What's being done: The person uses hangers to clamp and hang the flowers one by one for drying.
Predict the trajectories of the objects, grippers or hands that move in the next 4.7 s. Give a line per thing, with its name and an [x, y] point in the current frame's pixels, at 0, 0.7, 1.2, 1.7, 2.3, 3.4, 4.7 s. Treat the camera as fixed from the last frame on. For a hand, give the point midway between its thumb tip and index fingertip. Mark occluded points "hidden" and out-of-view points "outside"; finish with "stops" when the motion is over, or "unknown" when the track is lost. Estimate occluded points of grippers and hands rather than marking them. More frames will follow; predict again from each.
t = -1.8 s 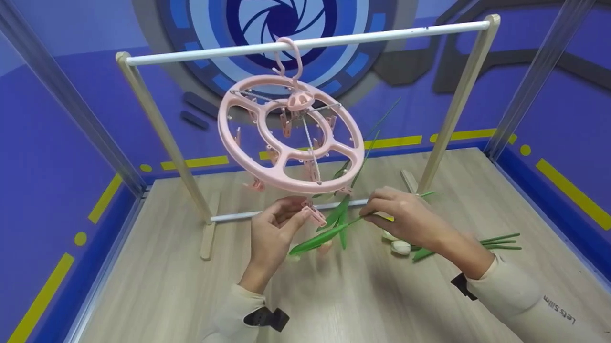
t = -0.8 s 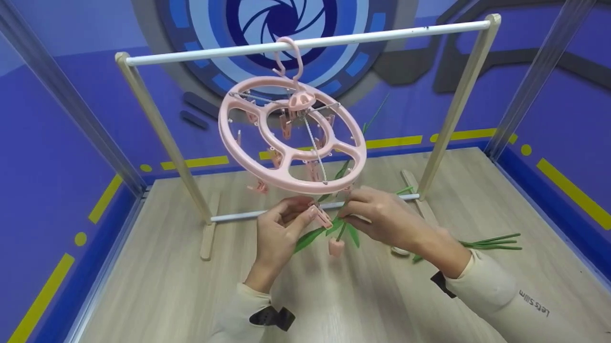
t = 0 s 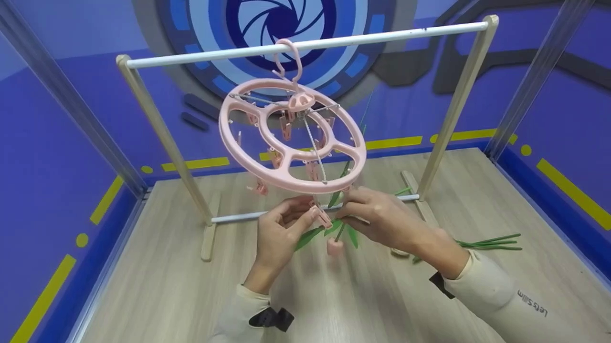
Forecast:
white tulip: [333, 220] [330, 222] [331, 221] [331, 220] [340, 205] [347, 194] [347, 194]
left hand: [319, 208] [275, 200] [265, 187] [273, 189] [281, 197] [298, 208] [299, 209]
right hand: [340, 224] [346, 222] [349, 221] [349, 222] [350, 218] [391, 222] [445, 232]

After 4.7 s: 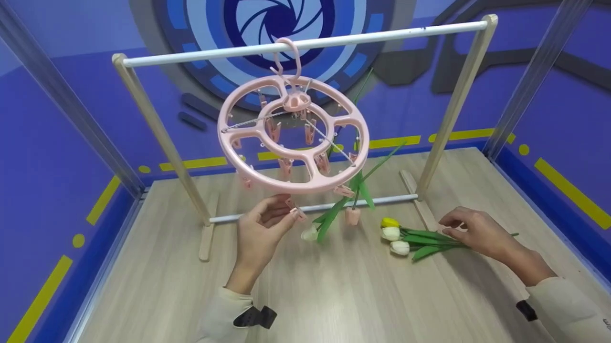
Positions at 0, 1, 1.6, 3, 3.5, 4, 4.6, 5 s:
yellow tulip: [435, 234] [435, 235] [438, 230] [414, 231] [388, 237] [363, 226] [341, 223] [335, 224]
left hand: [298, 209] [298, 209] [298, 209] [304, 209] [307, 209] [311, 209] [318, 209] [319, 210]
right hand: [444, 231] [465, 250] [468, 239] [431, 234] [408, 235] [383, 223] [357, 220] [349, 222]

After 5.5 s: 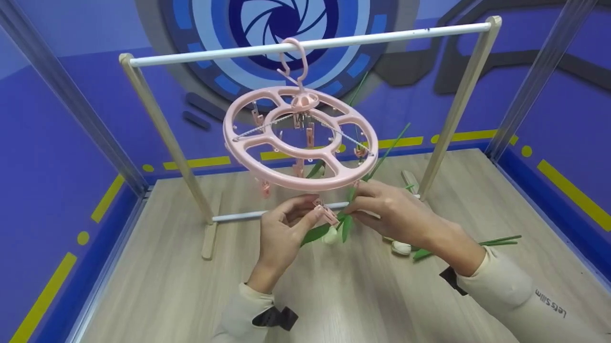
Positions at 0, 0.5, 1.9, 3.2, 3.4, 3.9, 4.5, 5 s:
yellow tulip: [338, 223] [339, 222] [334, 218] [342, 206] [346, 202] [355, 200] [356, 194] [356, 194]
left hand: [324, 208] [324, 209] [260, 180] [290, 193] [295, 198] [301, 206] [305, 210] [307, 210]
right hand: [351, 220] [349, 220] [358, 215] [364, 210] [366, 208] [366, 201] [374, 213] [408, 216]

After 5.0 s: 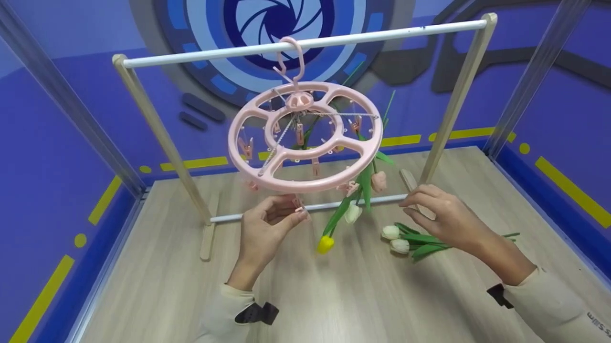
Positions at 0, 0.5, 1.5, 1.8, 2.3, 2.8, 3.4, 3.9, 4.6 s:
white tulip: [435, 240] [435, 240] [435, 240] [435, 240] [436, 240] [440, 234] [435, 225] [418, 230] [392, 239]
right hand: [406, 215] [425, 219] [451, 242] [455, 246] [460, 248] [458, 240] [448, 232] [433, 234] [408, 240]

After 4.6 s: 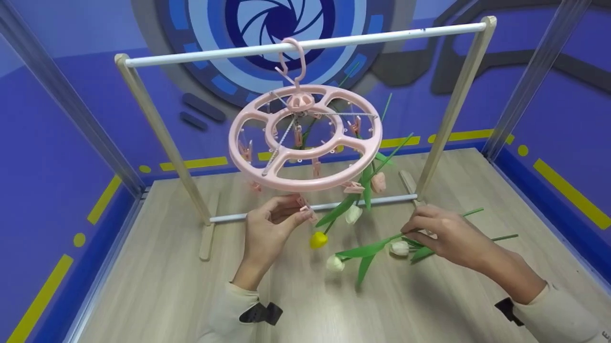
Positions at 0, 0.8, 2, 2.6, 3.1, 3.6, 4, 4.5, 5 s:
white tulip: [393, 238] [362, 229] [332, 220] [325, 219] stops
left hand: [310, 210] [311, 210] [312, 209] [312, 208] [312, 208] [312, 208] [311, 203] [287, 199] [249, 188]
right hand: [408, 240] [375, 231] [344, 220] [338, 219] [336, 217] [334, 218] [334, 219] [337, 218] [344, 219]

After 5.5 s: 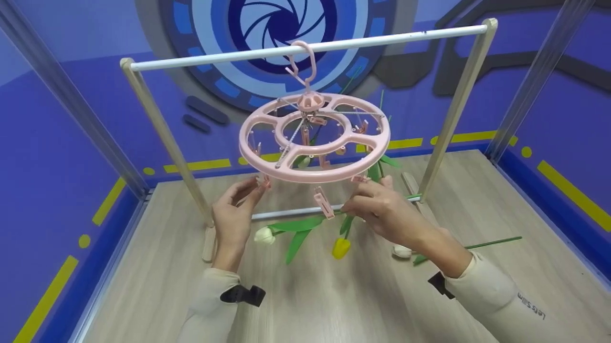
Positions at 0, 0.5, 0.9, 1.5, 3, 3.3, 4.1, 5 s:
pink round clip hanger: [315, 135] [315, 135] [315, 135] [321, 137] [301, 135] [307, 135] [306, 135] hidden
white tulip: [330, 215] [330, 214] [332, 211] [337, 206] [352, 194] stops
left hand: [264, 186] [269, 188] [266, 191] [283, 203] [299, 213] stops
right hand: [347, 220] [348, 220] [350, 217] [355, 208] [411, 220] [428, 220] [453, 232] [469, 254]

